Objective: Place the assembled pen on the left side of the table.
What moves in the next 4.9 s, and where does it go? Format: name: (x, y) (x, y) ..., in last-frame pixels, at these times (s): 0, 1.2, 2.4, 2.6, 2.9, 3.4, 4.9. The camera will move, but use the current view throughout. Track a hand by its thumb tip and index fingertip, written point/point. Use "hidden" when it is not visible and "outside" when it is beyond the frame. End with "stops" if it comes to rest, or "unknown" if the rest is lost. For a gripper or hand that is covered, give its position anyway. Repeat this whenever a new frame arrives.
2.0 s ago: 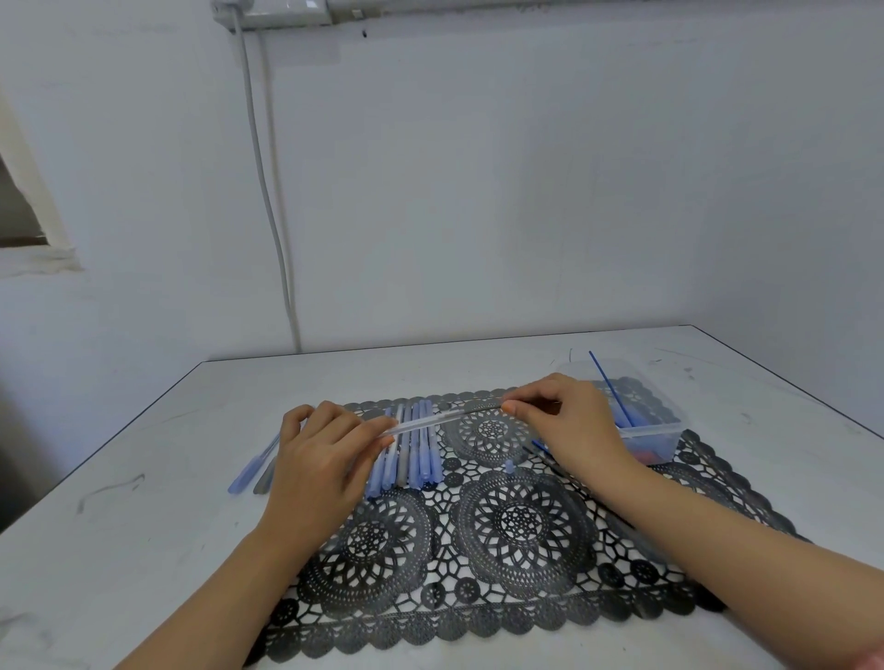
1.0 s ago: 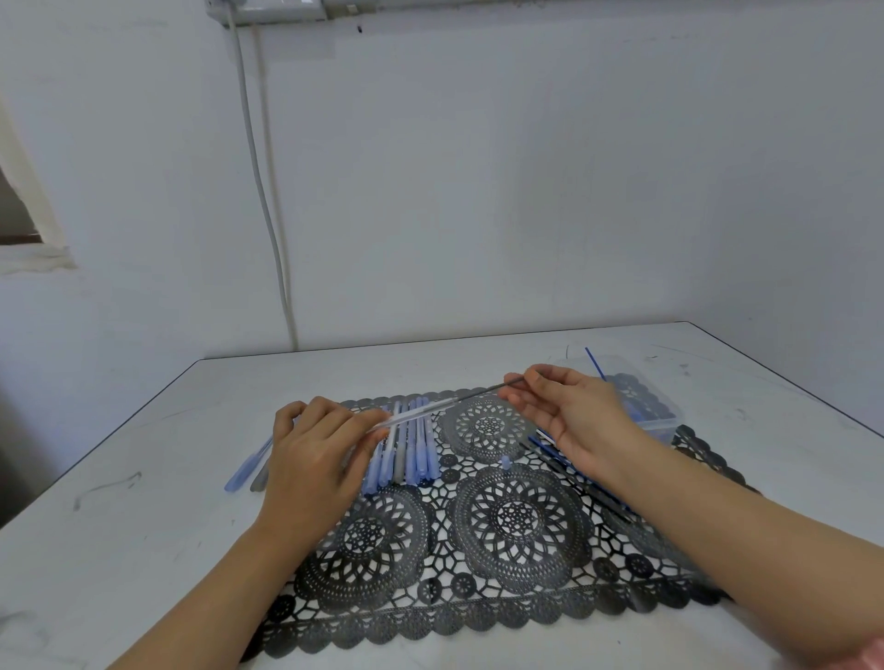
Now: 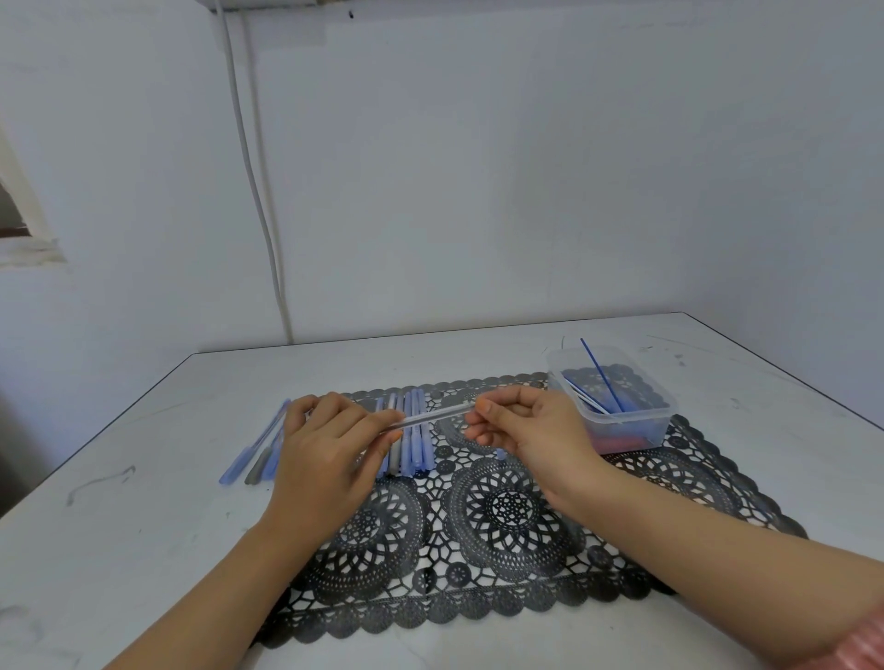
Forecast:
small pale blue end cap: (500, 455) (497, 455) (478, 415) stops
right hand: (480, 407)/(474, 404) (490, 452)/(485, 444) (476, 418)/(459, 404) (476, 418)/(458, 404) (475, 417)/(457, 402) (477, 417)/(458, 402) (471, 408)/(463, 405)

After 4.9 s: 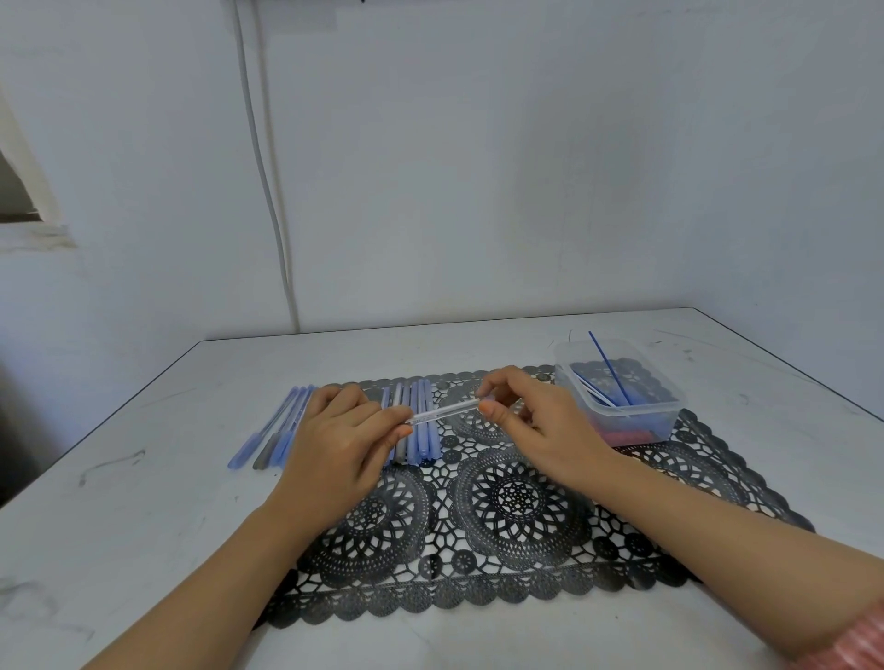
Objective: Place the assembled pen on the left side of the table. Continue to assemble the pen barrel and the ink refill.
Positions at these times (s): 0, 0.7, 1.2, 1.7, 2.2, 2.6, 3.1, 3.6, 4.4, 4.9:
translucent grey pen barrel: (417, 417) (416, 416) (418, 419) (415, 416) (414, 418) (340, 373) (229, 424) (252, 434) (244, 436) (244, 436)
small pale blue end cap: (485, 399) (486, 396) (488, 401) (487, 398) (485, 409) (387, 337) (259, 390) hidden hidden hidden
left hand: (406, 422)/(408, 410) (406, 420)/(406, 409) (408, 420)/(409, 410) (408, 419)/(405, 408) (408, 420)/(407, 409) (333, 381)/(332, 384) (224, 426)/(234, 440) (243, 420)/(251, 455) (224, 427)/(250, 428) (225, 436)/(245, 424)
right hand: (478, 398)/(471, 395) (481, 397)/(477, 394) (485, 392)/(480, 402) (483, 397)/(476, 396) (481, 407)/(472, 409) (449, 481)/(459, 402) (447, 490)/(455, 411) (444, 491)/(453, 411) (436, 484)/(455, 414) (440, 402)/(448, 400)

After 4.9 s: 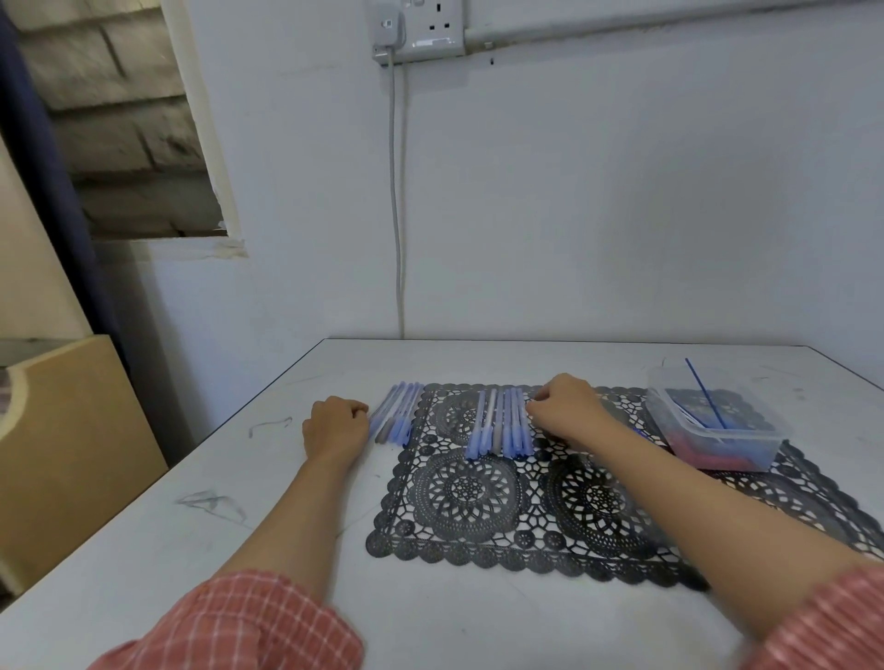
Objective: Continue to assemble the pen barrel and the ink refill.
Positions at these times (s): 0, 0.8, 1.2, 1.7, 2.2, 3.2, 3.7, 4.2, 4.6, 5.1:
translucent blue pen barrel: (525, 420) (535, 426) (545, 399) (539, 406) (530, 409) (525, 412) (526, 411) (522, 409) stops
small pale blue end cap: hidden hidden (545, 345) (589, 380) hidden hidden (592, 409) (590, 408) (588, 408) hidden
left hand: (352, 414)/(365, 407) (353, 410)/(363, 406) (393, 388)/(400, 378) (537, 418)/(534, 419) (519, 410)/(515, 412) (509, 396)/(490, 423) (512, 397)/(499, 419) (507, 396)/(492, 416) stops
right hand: (534, 407)/(540, 407) (535, 423)/(538, 410) (540, 391)/(536, 344) (562, 392)/(572, 380) (565, 402)/(562, 408) (566, 404)/(556, 397) (571, 414)/(558, 381) (569, 406)/(554, 394) (569, 412)/(550, 386) (570, 412)/(554, 395)

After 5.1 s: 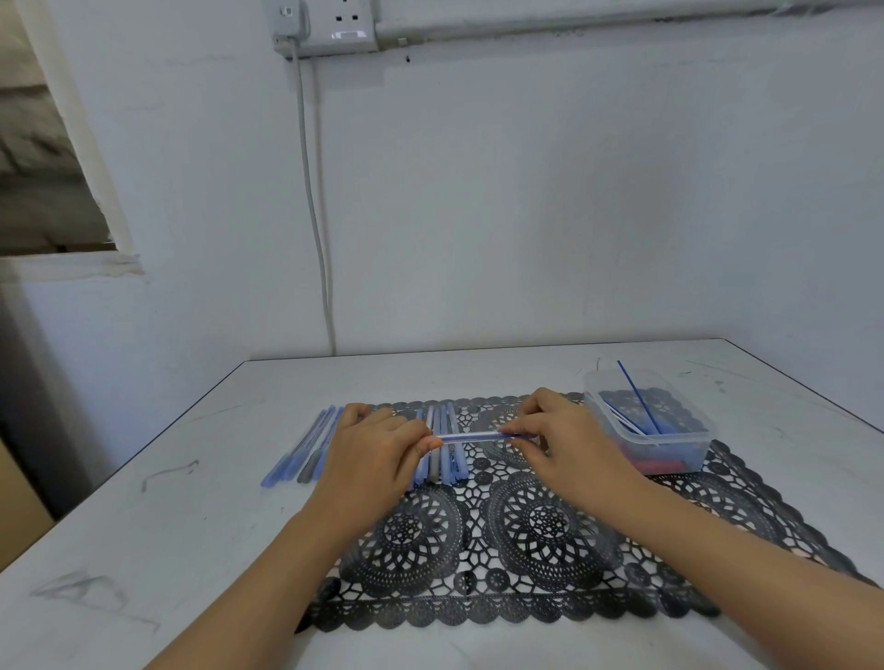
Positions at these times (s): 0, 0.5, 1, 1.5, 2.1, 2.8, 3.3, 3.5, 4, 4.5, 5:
translucent blue pen barrel: (450, 438) (449, 441) (448, 437) (445, 432) (441, 430) (441, 431) (441, 432) (441, 433) (434, 423) (428, 422) (427, 423)
small pale blue end cap: hidden hidden hidden (538, 402) (537, 437) (534, 467) stops
blue ink refill: hidden hidden hidden (463, 430) (460, 427) (460, 428) (460, 430) (469, 429) (499, 404) (588, 366) (575, 449)
right hand: (507, 430)/(490, 413) (505, 434)/(498, 434) (509, 442)/(497, 437) (531, 390)/(504, 374) (529, 430)/(526, 432) (519, 457)/(506, 450) (505, 434)/(494, 421) (514, 428)/(504, 420) (547, 379)/(539, 381) (604, 335)/(600, 319) (542, 429)/(543, 429)

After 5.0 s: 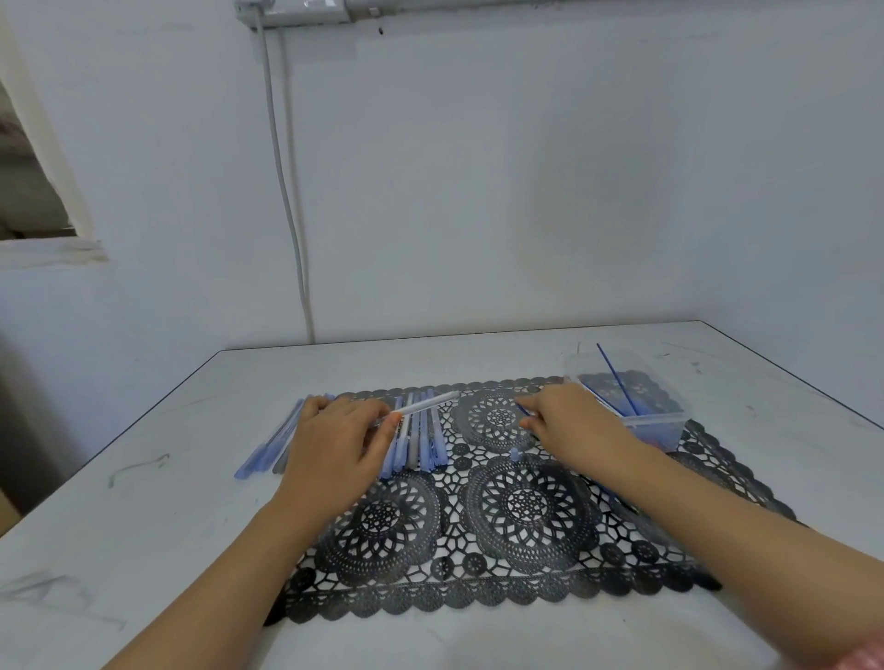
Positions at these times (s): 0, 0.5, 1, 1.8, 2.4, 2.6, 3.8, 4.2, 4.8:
blue ink refill: (552, 432) (562, 452) (571, 466) (571, 466) (571, 466) (571, 466) hidden hidden hidden
blue ink refill: (617, 380) (617, 380) (620, 378) (574, 332) (541, 361) (535, 374) (531, 393) (529, 395) (516, 389)
right hand: (520, 413)/(522, 413) (532, 436)/(539, 449) (610, 369)/(594, 366) (584, 344)/(560, 342) (531, 368)/(516, 352) (551, 396)/(479, 353) (524, 407)/(474, 389) (515, 404)/(476, 395) (493, 398)/(522, 390)

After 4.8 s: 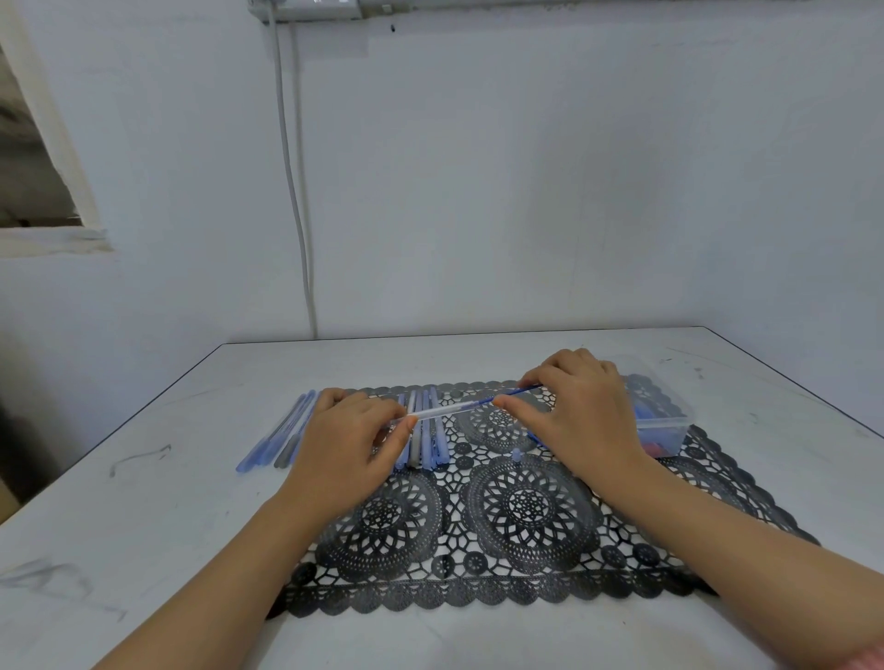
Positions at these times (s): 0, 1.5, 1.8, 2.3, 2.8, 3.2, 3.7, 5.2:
small pale blue end cap: (517, 455) (517, 455) (517, 455) (517, 455) (514, 454) (494, 411) stops
blue ink refill: (525, 388) (452, 418) (446, 418) (437, 419) stops
right hand: (497, 398)/(526, 390) (493, 414)/(485, 404) (497, 410)/(483, 404) (512, 421)/(494, 418) (504, 450)/(499, 447) (495, 415)/(487, 405) (492, 417)/(482, 403) (489, 402)/(483, 418)

